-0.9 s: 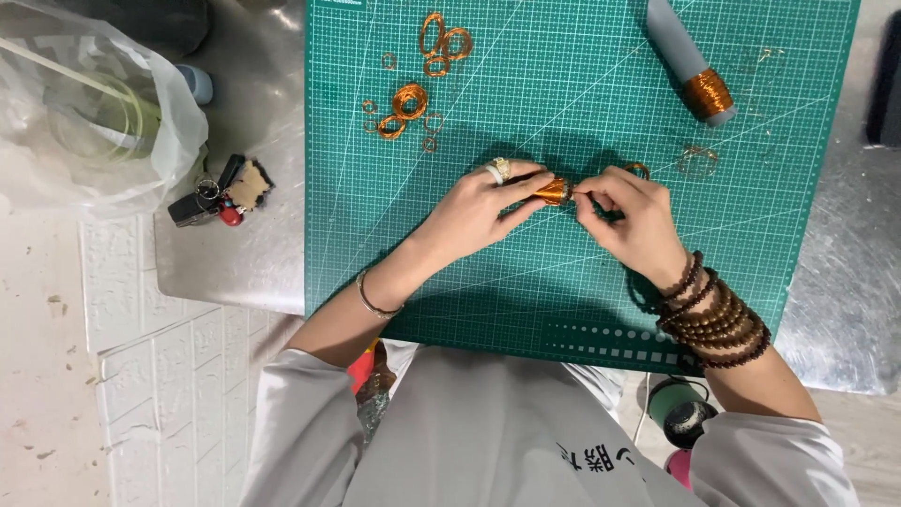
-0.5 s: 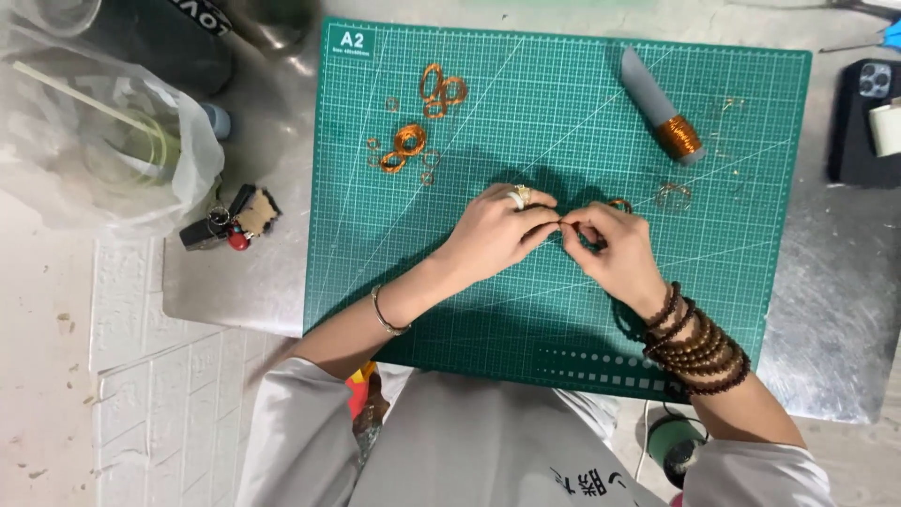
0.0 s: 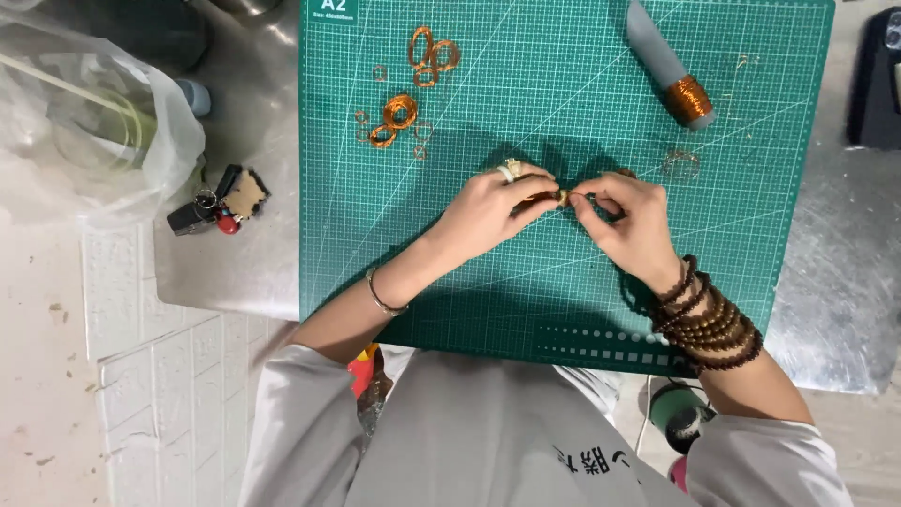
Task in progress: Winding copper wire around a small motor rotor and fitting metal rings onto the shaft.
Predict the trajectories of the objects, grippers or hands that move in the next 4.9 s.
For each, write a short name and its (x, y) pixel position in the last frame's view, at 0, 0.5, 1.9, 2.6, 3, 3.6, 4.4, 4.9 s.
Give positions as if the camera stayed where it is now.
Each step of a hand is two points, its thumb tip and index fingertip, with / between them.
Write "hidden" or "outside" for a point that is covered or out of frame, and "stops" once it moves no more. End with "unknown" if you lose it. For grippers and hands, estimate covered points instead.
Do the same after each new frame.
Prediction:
left hand: (552, 202)/(553, 196) (549, 207)/(550, 188) (546, 187)/(554, 170) (519, 173)/(520, 167) (526, 214)/(530, 183) (522, 217)/(529, 184) (516, 207)/(531, 181) (519, 208)/(533, 181)
right hand: (574, 197)/(571, 199) (592, 195)/(589, 198) (583, 189)/(581, 190) (611, 177)/(609, 180) (604, 186)/(606, 182) (585, 204)/(590, 209) (798, 153)/(780, 159) unknown

